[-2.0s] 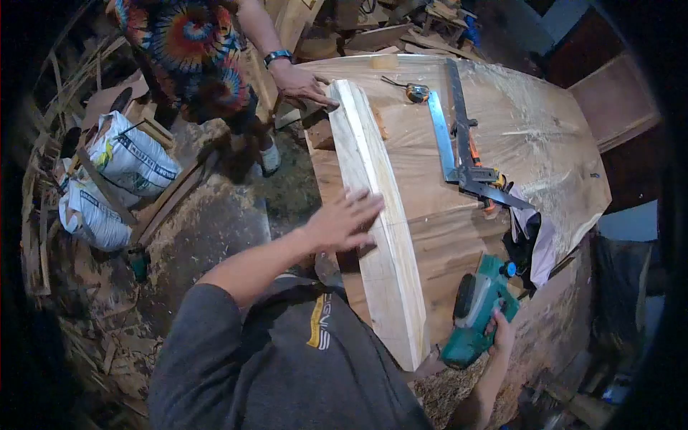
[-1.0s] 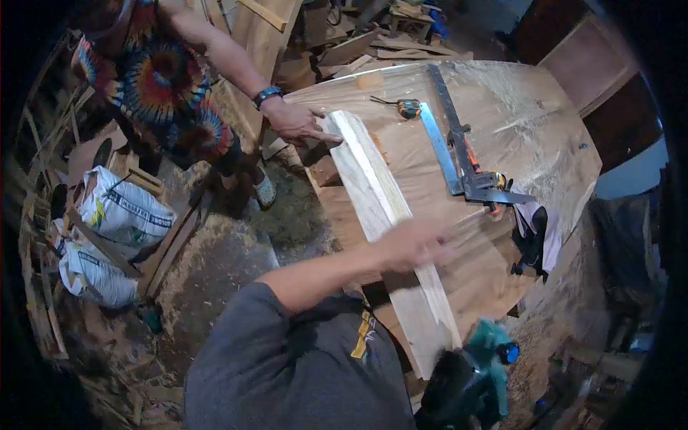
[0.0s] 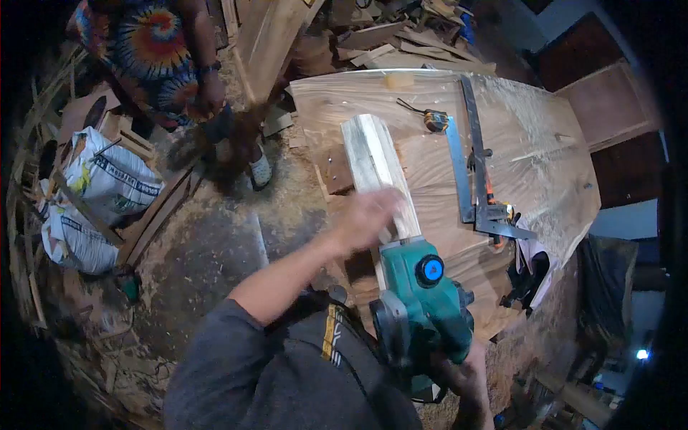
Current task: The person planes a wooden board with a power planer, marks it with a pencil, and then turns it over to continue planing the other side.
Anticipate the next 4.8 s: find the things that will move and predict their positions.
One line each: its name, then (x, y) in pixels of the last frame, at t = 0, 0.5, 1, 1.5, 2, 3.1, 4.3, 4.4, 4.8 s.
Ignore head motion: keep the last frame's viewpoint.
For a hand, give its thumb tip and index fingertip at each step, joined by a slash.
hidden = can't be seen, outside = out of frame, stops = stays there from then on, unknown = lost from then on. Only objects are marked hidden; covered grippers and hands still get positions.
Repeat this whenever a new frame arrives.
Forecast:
green electric power planer: (421, 312) (376, 157) (411, 259) (364, 132) (410, 245) (479, 394) (436, 361) (431, 355) (425, 319)
left hand: (402, 206)/(402, 202) (329, 147)/(335, 132) (335, 143)/(336, 132) (335, 154)/(334, 140) (334, 142)/(337, 133) (344, 341)/(345, 335) (337, 375)/(322, 365) (347, 366)/(337, 358) (346, 332)/(340, 325)
right hand: (429, 359)/(436, 330) (385, 157)/(390, 156) (447, 302)/(438, 283) (382, 96)/(381, 123) (447, 286)/(442, 271) (481, 429)/(493, 417) (438, 401)/(448, 386) (438, 394)/(447, 378) (434, 366)/(440, 342)

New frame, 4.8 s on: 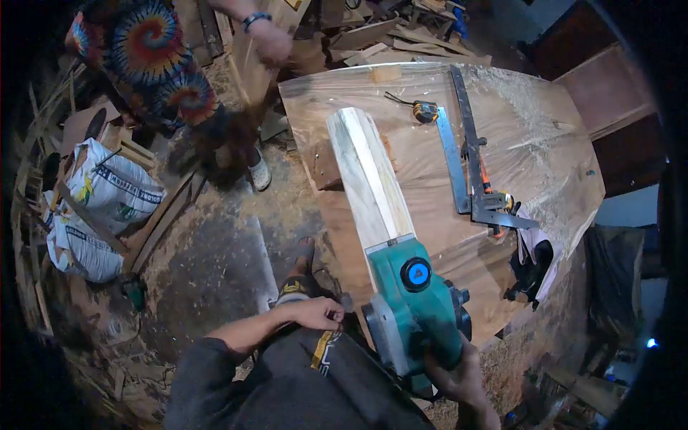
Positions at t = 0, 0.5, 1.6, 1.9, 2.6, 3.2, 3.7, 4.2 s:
green electric power planer: (415, 312) (357, 166) (330, 116) (367, 194) (361, 172) (386, 220) (353, 165) (372, 197)
left hand: (339, 328)/(334, 322) (322, 257)/(323, 254) (318, 139)/(323, 133) stops
right hand: (426, 362)/(432, 336) (366, 172)/(371, 164) (347, 78)/(347, 107) (414, 203)/(404, 221) (393, 150)/(390, 176) (426, 234)/(416, 234) (378, 152)/(380, 171) (409, 213)/(407, 215)

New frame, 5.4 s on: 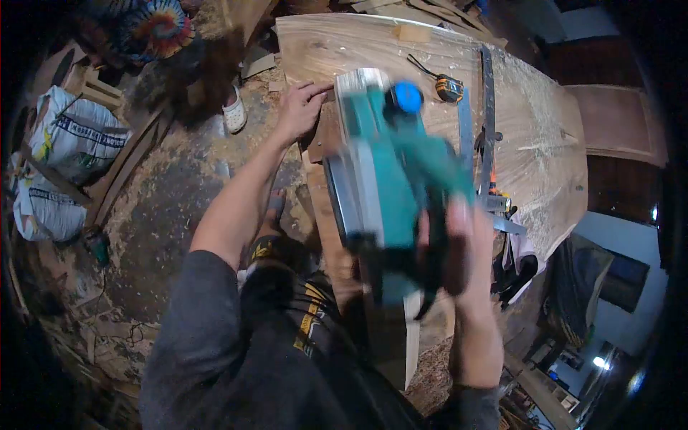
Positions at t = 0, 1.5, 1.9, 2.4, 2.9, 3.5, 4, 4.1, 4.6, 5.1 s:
green electric power planer: (393, 191) (385, 140) (404, 238) (395, 181) (420, 382) (413, 313) (376, 106) (374, 132) (403, 260) (382, 139)
left hand: (322, 94)/(326, 85) (320, 96)/(327, 88) (321, 97)/(325, 85) (320, 96)/(325, 89) (387, 120)/(354, 72) (323, 93)/(328, 79) (327, 108)/(327, 85) (324, 104)/(327, 83) unknown
right hand: (442, 197)/(428, 196) (440, 97)/(412, 131) (451, 294)/(437, 277) (450, 149)/(419, 182) (425, 426)/(437, 408) (421, 372)/(430, 347) (398, 35)/(389, 68) (419, 64)/(400, 101) (451, 324)/(440, 298) (439, 107)/(414, 137)

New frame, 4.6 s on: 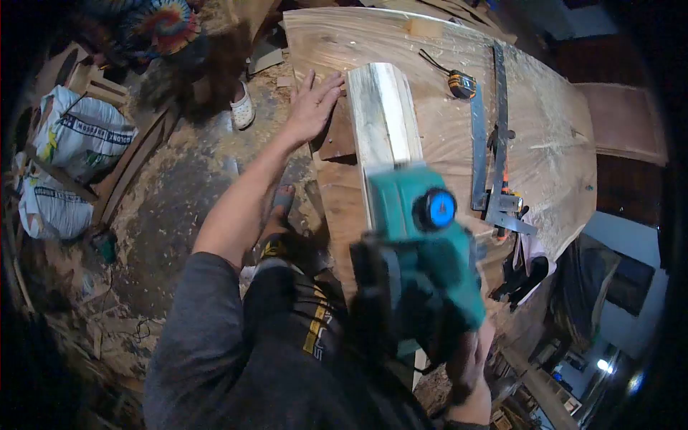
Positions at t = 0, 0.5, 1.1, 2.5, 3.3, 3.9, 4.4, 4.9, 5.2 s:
green electric power planer: (417, 263) (399, 138) (391, 107) (393, 101) (383, 93) (388, 97) (424, 330) (428, 365) (422, 297)
right hand: (465, 331)/(454, 303) (461, 105)/(432, 136) (442, 58)/(425, 91) (435, 34)/(418, 78) (426, 35)/(413, 72) (434, 43)/(416, 83) (444, 385)/(451, 362) (425, 416)/(434, 394) (425, 361)/(437, 330)

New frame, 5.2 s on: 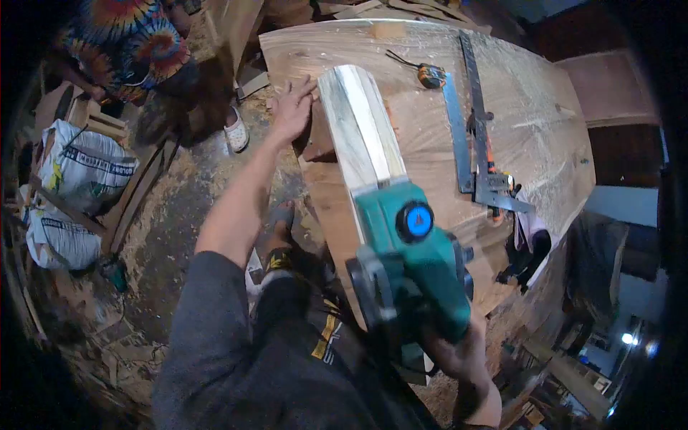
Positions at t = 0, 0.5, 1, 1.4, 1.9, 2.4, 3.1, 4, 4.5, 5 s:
green electric power planer: (409, 269) (339, 88) (397, 239) (331, 74) (400, 217) (373, 142) (440, 384) (360, 154) (390, 229) (379, 191)
left hand: (308, 97)/(316, 83) (312, 103)/(318, 85) (307, 100)/(316, 86) (308, 101)/(316, 89) (291, 102)/(279, 97) (293, 139)/(287, 140) (387, 232)/(349, 190) (323, 208)/(300, 184) stops
right hand: (421, 335)/(430, 302) (359, 30)/(359, 65) (446, 295)/(434, 278) (361, 16)/(354, 57) (443, 265)/(436, 251) (408, 101)/(393, 139) (448, 429)/(459, 416) (385, 158)/(383, 133) (440, 267)/(424, 243) (435, 210)/(420, 202)

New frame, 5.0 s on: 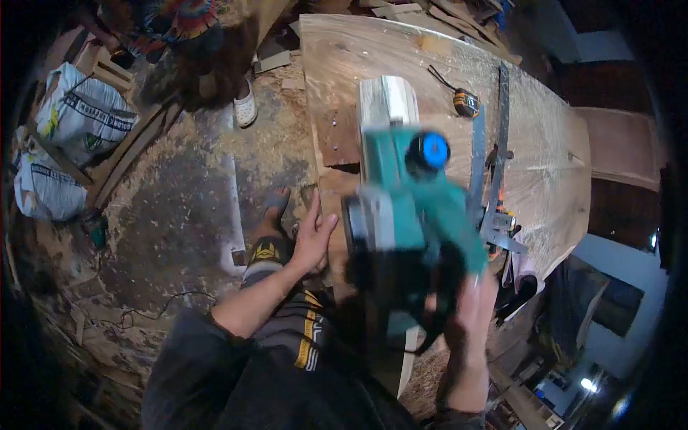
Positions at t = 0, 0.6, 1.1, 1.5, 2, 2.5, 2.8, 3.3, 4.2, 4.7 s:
green electric power planer: (411, 231) (414, 270) (401, 96) (422, 319) (408, 421) (457, 368) (470, 329) (492, 281) (456, 383) (457, 381)
left hand: (335, 217)/(313, 190) (335, 217)/(313, 189) (335, 218)/(315, 190) (313, 190)/(303, 169) (386, 274)/(414, 256) (349, 51)/(352, 44) (337, 55)/(343, 50) (331, 61)/(334, 59) (390, 188)/(406, 149) (384, 343)/(409, 329)
right hand: (463, 268)/(446, 250) (449, 318)/(452, 297) (447, 47)/(431, 81) (434, 376)/(443, 351) outside (467, 429)/(495, 406) (494, 385)/(504, 378) (529, 314)/(538, 321) (459, 422)/(470, 409) (456, 404)/(465, 392)

